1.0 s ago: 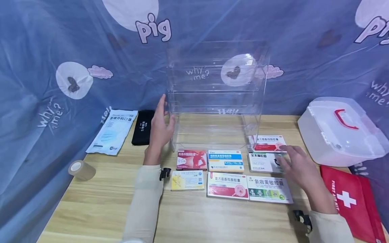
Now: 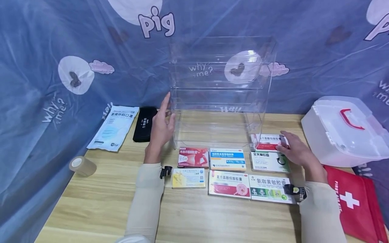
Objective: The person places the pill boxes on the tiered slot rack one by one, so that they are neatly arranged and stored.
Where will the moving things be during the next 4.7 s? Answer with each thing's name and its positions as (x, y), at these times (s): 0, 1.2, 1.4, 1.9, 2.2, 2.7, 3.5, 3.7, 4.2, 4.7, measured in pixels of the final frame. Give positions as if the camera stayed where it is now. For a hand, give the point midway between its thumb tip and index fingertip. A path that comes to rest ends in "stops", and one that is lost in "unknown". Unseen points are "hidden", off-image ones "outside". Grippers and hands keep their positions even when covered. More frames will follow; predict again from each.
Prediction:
red and white pill box: (270, 142) (271, 142) (271, 143) (273, 144) (275, 143) (279, 137) (290, 125) (293, 122) (290, 115) (276, 108)
right hand: (286, 139) (288, 141) (289, 142) (291, 142) (295, 140) (303, 136) (315, 128) (319, 125) (320, 119) (305, 108)

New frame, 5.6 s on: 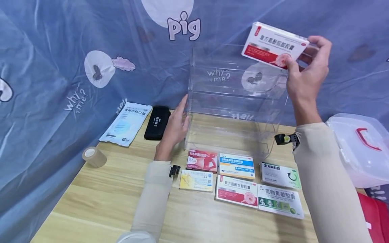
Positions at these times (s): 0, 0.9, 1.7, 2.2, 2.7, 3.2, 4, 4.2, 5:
red and white pill box: (275, 46) (234, 53) (216, 53) stops
right hand: (301, 46) (258, 45) (242, 46) (243, 48) (246, 50) (271, 64) (313, 116) (308, 137) (303, 163)

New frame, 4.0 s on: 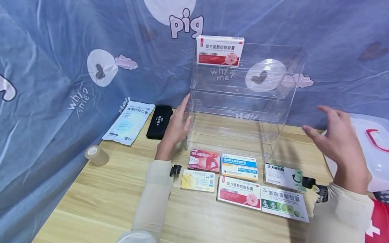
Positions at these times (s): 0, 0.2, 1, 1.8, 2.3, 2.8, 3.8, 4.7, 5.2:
white and green pill box with a dark ring logo: (284, 178) (284, 178) (284, 178) (283, 179) (280, 180) (282, 178) (277, 175) (273, 174) (269, 165)
right hand: (320, 116) (315, 138) (309, 164) (291, 168) (299, 177) (299, 180) (297, 170) (299, 166) (301, 158)

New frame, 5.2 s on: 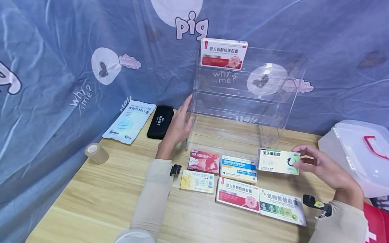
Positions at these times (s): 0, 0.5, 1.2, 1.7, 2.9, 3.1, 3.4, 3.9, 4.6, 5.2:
white and green pill box with a dark ring logo: (278, 161) (277, 151) (280, 131) (302, 100) (287, 41) (285, 44) (278, 56) (268, 60) stops
right hand: (300, 161) (299, 153) (306, 135) (334, 101) (316, 34) (314, 37) (307, 46) (299, 50) (298, 50) (298, 55)

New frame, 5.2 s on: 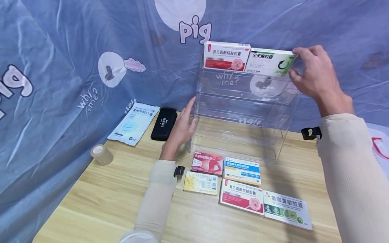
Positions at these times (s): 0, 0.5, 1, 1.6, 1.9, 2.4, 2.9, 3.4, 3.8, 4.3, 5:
right hand: (301, 57) (301, 58) (303, 68) (276, 118) (256, 146) (241, 173) (244, 172) (246, 174) (251, 175) (257, 176) (258, 179)

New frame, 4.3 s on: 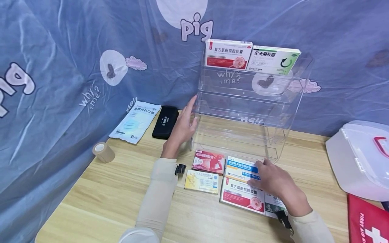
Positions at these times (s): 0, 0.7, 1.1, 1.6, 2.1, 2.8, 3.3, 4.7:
blue and white pill box with an orange stripe: (243, 170) (244, 173) (242, 175) (239, 172) (243, 155) (271, 97) (273, 70) (223, 80)
right hand: (258, 175) (259, 178) (260, 174) (259, 167) (267, 152) (302, 97) (304, 66) (249, 73)

